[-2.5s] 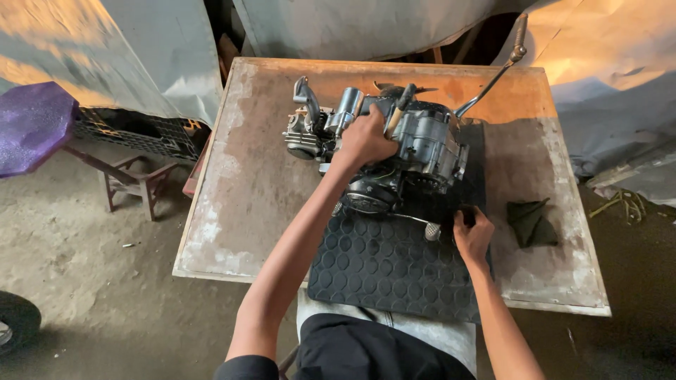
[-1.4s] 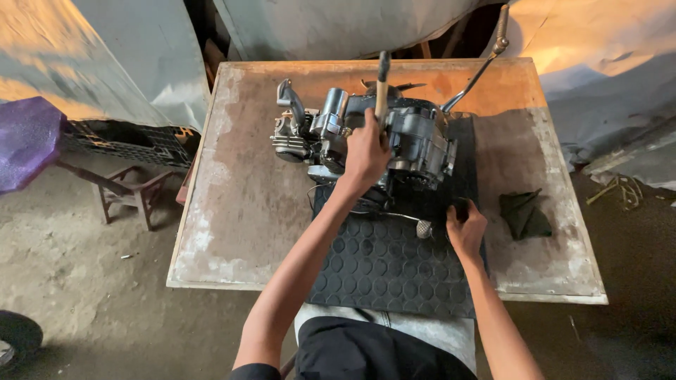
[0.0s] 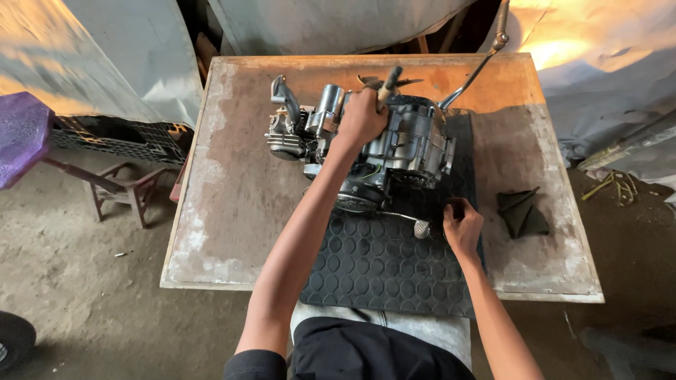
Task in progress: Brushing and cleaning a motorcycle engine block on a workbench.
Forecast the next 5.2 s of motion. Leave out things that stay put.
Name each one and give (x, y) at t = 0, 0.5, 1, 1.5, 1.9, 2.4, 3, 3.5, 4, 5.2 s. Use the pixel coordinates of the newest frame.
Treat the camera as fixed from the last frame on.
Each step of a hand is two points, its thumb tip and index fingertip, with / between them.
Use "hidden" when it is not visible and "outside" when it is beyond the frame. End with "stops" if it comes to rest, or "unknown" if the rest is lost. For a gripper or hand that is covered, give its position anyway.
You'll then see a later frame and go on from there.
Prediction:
wooden-handled paintbrush: (384, 95) (389, 97) (348, 90) (387, 88) (476, 126) (478, 151) (389, 85) (358, 97) (379, 90) (378, 84)
left hand: (387, 108)/(376, 106) (397, 115)/(385, 113) (374, 101)/(362, 93) (403, 95)/(402, 97) (451, 123)/(441, 106) (435, 163)/(442, 129) (329, 107)/(327, 88) (333, 97)/(328, 85) (325, 98)/(325, 85) (322, 100)/(321, 86)
right hand: (449, 202)/(449, 209) (442, 199)/(444, 208) (442, 199)/(445, 210) (443, 202)/(444, 209) (442, 200)/(443, 206) (463, 135)/(458, 128) (364, 85)/(365, 82) (345, 101)/(353, 96) (365, 98)/(375, 99) (382, 98)/(387, 91)

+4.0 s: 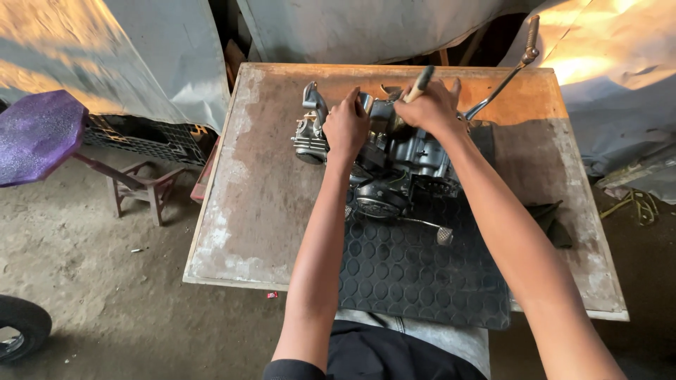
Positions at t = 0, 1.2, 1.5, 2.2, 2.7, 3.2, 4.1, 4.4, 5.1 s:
wooden-handled paintbrush: (412, 97) (413, 91) (455, 92) (505, 124) (509, 141) (522, 161) (546, 163) (492, 161) (491, 156)
right hand: (398, 104)/(406, 105) (417, 105)/(421, 98) (443, 103)/(452, 96) (481, 121)/(482, 114) (492, 137)/(494, 126) (494, 151)/(506, 145) (528, 157)/(534, 139) (474, 149)/(473, 138) (470, 146)/(469, 127)

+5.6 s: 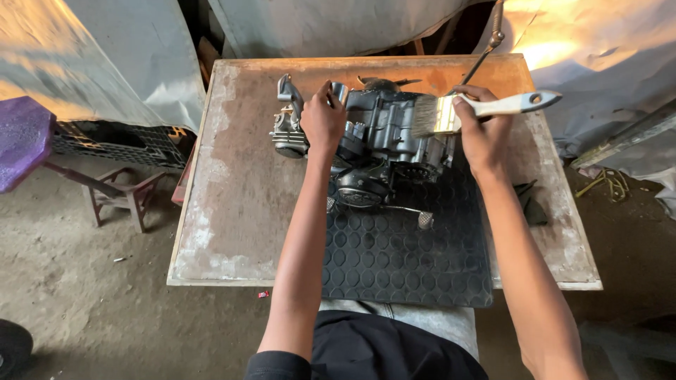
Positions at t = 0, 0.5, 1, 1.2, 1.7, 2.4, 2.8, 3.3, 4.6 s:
wooden-handled paintbrush: (477, 110) (446, 137) (441, 150) (429, 166) (430, 92) (389, 97) (380, 74) (364, 77) (439, 70)
right hand: (457, 103)/(455, 91) (422, 133)/(417, 124) (422, 145)/(414, 135) (412, 164)/(406, 155) (405, 90)/(402, 79) (371, 103)/(377, 108) (370, 79)/(379, 87) (353, 79)/(352, 78) (427, 64)/(433, 66)

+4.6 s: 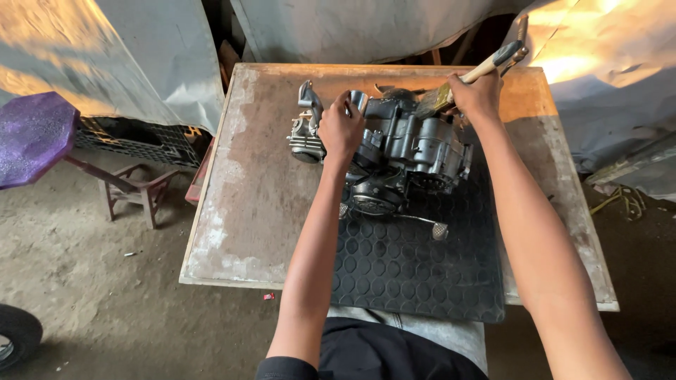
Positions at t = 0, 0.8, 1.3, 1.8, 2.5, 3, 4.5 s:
wooden-handled paintbrush: (465, 82) (501, 115) (504, 132) (499, 110) (499, 143) (499, 152) (514, 114)
motorcycle engine block: (383, 148) (383, 148) (383, 148) (383, 148) (388, 145) (395, 147) (400, 167)
left hand: (350, 105)/(349, 94) (350, 103)/(348, 92) (352, 104)/(350, 92) (349, 102)/(348, 93) (350, 105)/(349, 102) (360, 104)/(353, 106) (383, 92)/(368, 104)
right hand: (453, 76)/(459, 78) (487, 97)/(493, 99) (491, 111)/(498, 122) (485, 107)/(497, 103) (507, 125)/(501, 138) (510, 137)/(507, 146) (508, 111)/(508, 116)

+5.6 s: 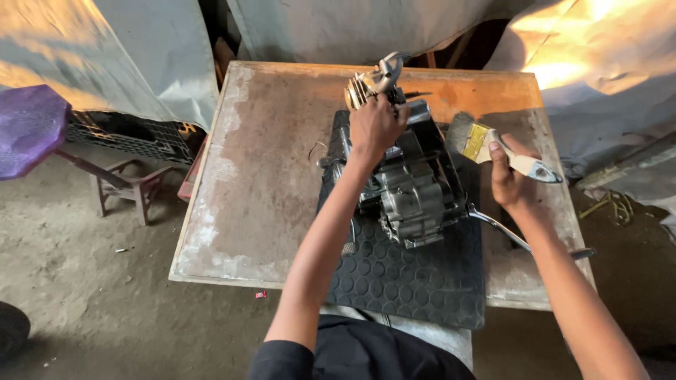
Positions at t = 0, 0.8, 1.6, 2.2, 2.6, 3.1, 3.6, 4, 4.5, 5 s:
wooden-handled paintbrush: (499, 151) (461, 95) (506, 118) (509, 145) (494, 147) (507, 136) (493, 158) (477, 168) (471, 160) (484, 162)
left hand: (399, 110)/(384, 108) (397, 106)/(380, 107) (397, 107)/(380, 106) (397, 105)/(377, 104) (397, 103)/(379, 93) (398, 102)/(380, 94) (397, 106)/(382, 99) (404, 102)/(394, 91) stops
right hand: (494, 144)/(488, 152) (442, 105)/(445, 96) (481, 126)/(481, 112) (484, 143)/(480, 136) (472, 142)/(470, 134) (485, 135)/(481, 130) (474, 149)/(474, 145) (460, 157)/(456, 155) (453, 157)/(450, 144) (463, 157)/(458, 153)

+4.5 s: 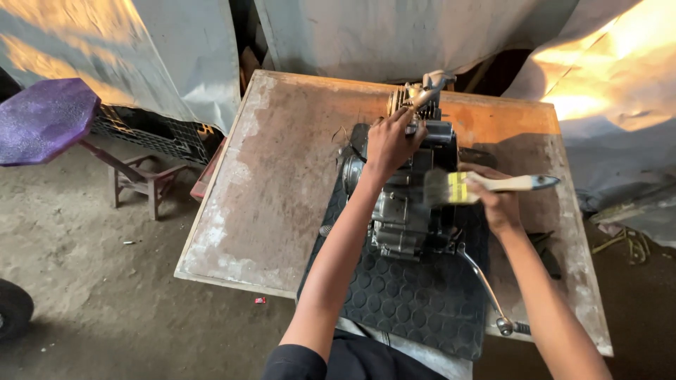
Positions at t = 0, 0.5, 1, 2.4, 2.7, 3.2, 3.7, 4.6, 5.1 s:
wooden-handled paintbrush: (486, 186) (499, 188) (496, 193) (522, 193) (509, 194) (507, 198) (505, 202) (497, 198) (494, 199)
left hand: (424, 124)/(414, 113) (421, 142)/(412, 110) (419, 145)/(410, 112) stops
right hand: (468, 182)/(465, 168) (478, 182)/(474, 177) (475, 187)/(465, 181) (502, 187)/(495, 177) (490, 189)/(481, 180) (485, 195)/(476, 184) (484, 198)/(472, 190) (467, 195)/(474, 189) (466, 194)/(471, 190)

